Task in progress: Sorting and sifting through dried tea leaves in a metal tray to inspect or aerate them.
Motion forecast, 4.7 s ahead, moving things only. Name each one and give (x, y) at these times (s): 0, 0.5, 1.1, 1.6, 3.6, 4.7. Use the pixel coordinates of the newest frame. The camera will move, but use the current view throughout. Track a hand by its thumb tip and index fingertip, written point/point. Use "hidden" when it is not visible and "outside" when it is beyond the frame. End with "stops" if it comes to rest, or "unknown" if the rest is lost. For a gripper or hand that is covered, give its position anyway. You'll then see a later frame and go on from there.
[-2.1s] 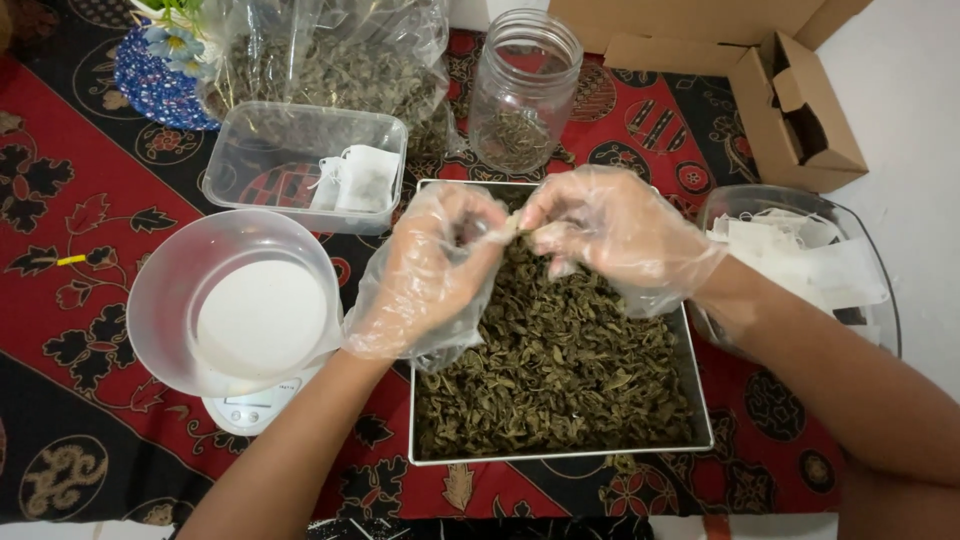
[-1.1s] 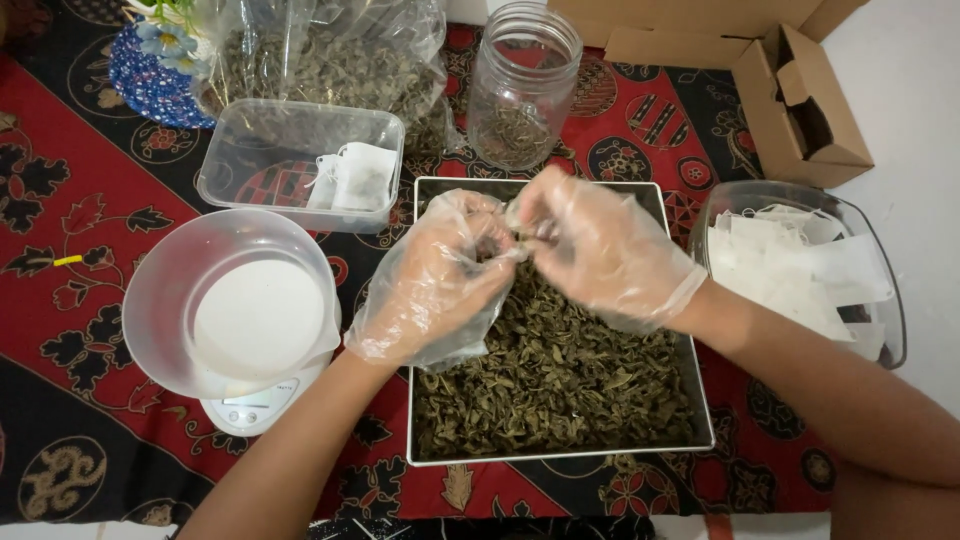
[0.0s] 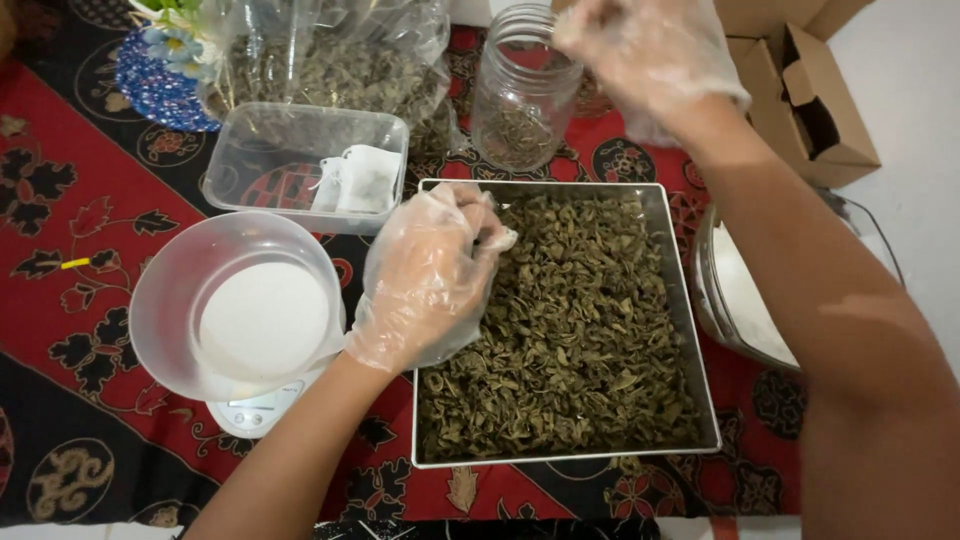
left hand: (501, 231)/(488, 245) (423, 176)/(427, 211) (389, 149)/(402, 156) (402, 151)/(409, 157) (426, 192)/(431, 201) (460, 192)/(471, 201)
right hand: (564, 35)/(582, 44) (511, 126)/(552, 174) (522, 256)/(502, 242) (478, 228)/(477, 230) (565, 43)/(535, 70) (510, 214)/(498, 206)

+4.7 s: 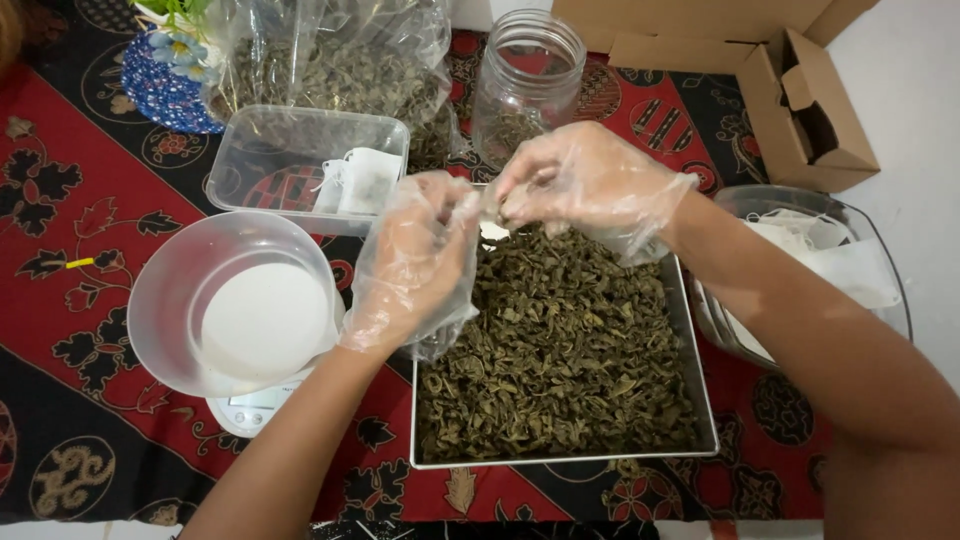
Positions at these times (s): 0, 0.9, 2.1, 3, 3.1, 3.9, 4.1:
left hand: (461, 194)/(471, 202) (411, 171)/(423, 156) (393, 164)/(399, 146) (488, 215)/(498, 215) (488, 216)/(493, 219) (384, 151)/(384, 151) (393, 141)/(398, 152)
right hand: (509, 215)/(498, 208) (474, 247)/(472, 239) (451, 227)/(456, 231) (524, 197)/(512, 193) (516, 213)/(509, 205) (543, 325)/(505, 276) (529, 291)/(505, 262)

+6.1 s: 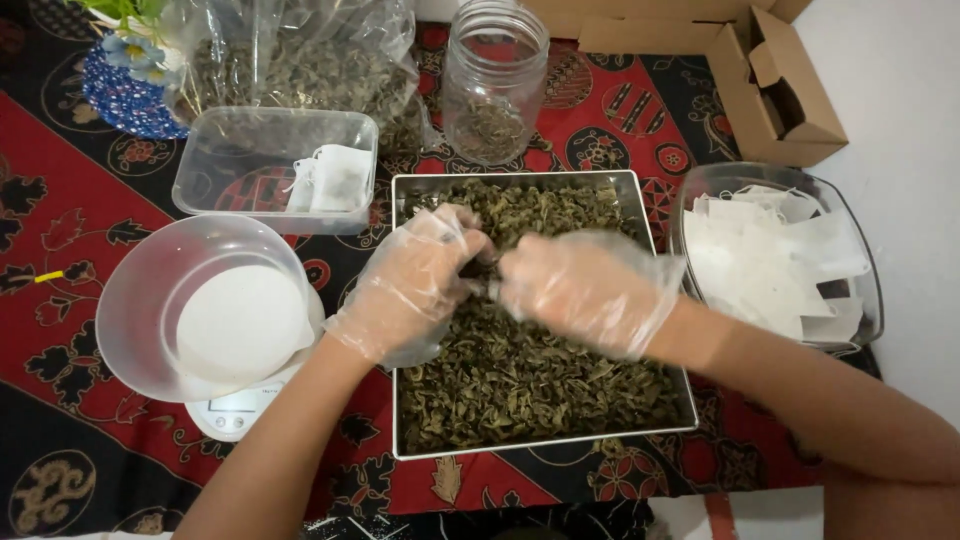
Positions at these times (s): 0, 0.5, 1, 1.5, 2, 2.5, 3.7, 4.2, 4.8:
handful of dried tea leaves: hidden hidden hidden (639, 234) (637, 221) (596, 276) hidden hidden hidden
handful of dried tea leaves: hidden hidden hidden hidden hidden hidden hidden (570, 300) (599, 260)
left hand: (463, 287)/(483, 263) (549, 369)/(553, 264) (467, 298)/(503, 273) (482, 256)/(510, 231) (466, 244)/(492, 209) (546, 313)/(554, 247) (520, 327)/(493, 328) (506, 333)/(496, 320) (506, 332)/(491, 324)
right hand: (547, 283)/(534, 297) (603, 361)/(542, 268) (597, 296)/(560, 268) (612, 243)/(598, 216) (618, 217)/(596, 206) (609, 261)/(580, 225) (595, 336)/(561, 283) (581, 316)/(562, 278) (599, 269)/(565, 242)

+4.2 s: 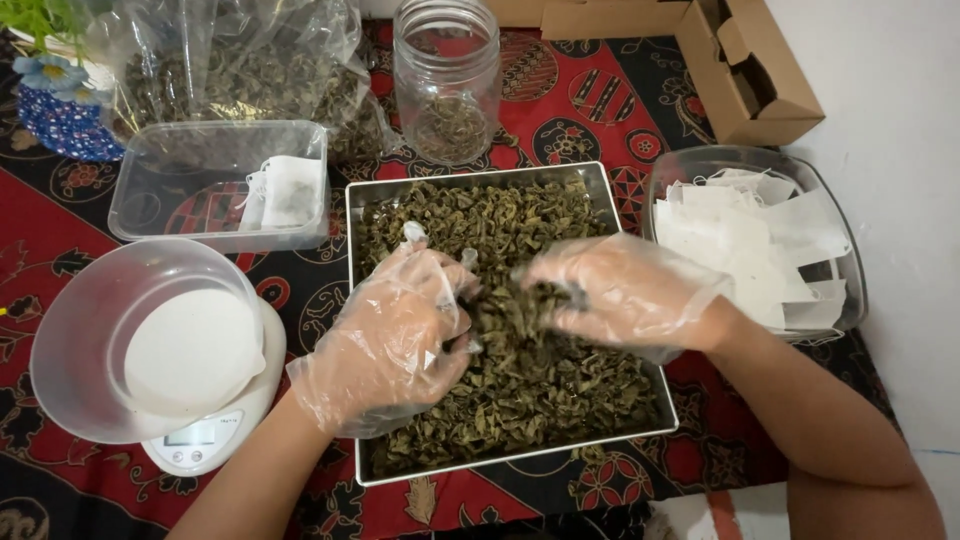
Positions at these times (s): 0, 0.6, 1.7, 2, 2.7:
handful of dried tea leaves: (537, 305) (557, 264) (551, 238) hidden hidden
left hand: (470, 345)/(462, 331) (471, 344)/(457, 336) (467, 336)/(447, 347) (470, 316)/(448, 323) (464, 315)/(446, 321)
right hand: (549, 321)/(529, 281) (556, 275)/(522, 247) (568, 249)/(530, 219) (538, 261)/(521, 250) (548, 269)/(514, 258)

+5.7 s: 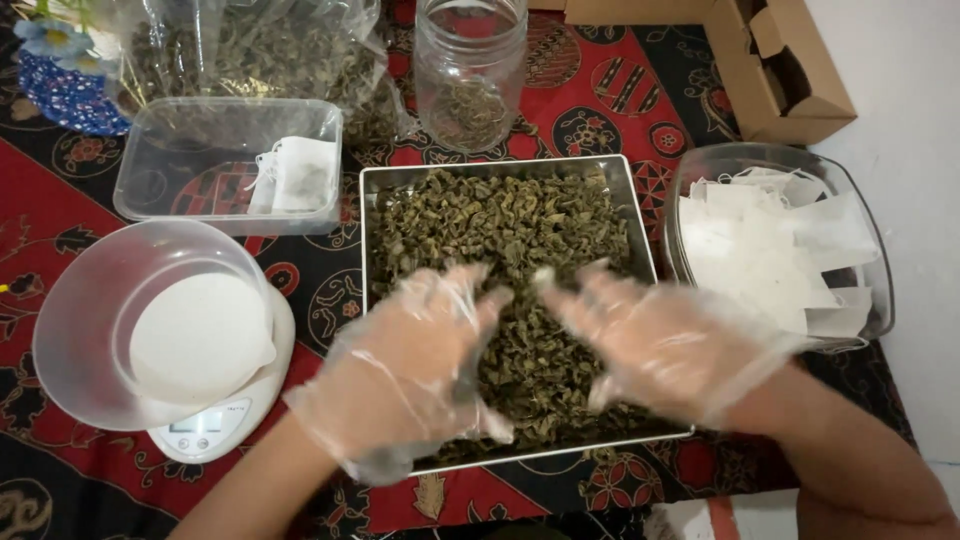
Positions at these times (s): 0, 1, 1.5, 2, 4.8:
handful of dried tea leaves: hidden (469, 278) (481, 273) (492, 294) hidden
left hand: (500, 418)/(506, 281) (480, 283)/(487, 261) (482, 279)/(489, 252) (481, 312)/(501, 261) (493, 299)/(498, 286)
right hand: (600, 367)/(539, 271) (579, 295)/(553, 258) (564, 300)/(544, 268) (535, 310)/(518, 265) (609, 302)/(581, 293)

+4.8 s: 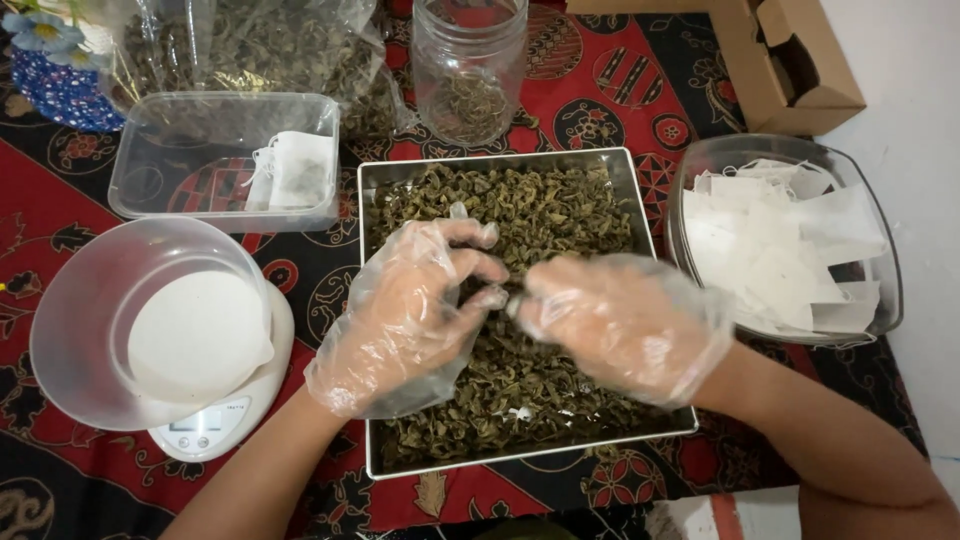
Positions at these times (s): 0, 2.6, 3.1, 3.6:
left hand: (493, 296)/(498, 283) (474, 276)/(479, 278) (482, 273)/(484, 276) (522, 322)/(526, 260)
right hand: (613, 301)/(583, 291) (602, 297)/(574, 281) (713, 308)/(623, 270) (628, 306)/(590, 255)

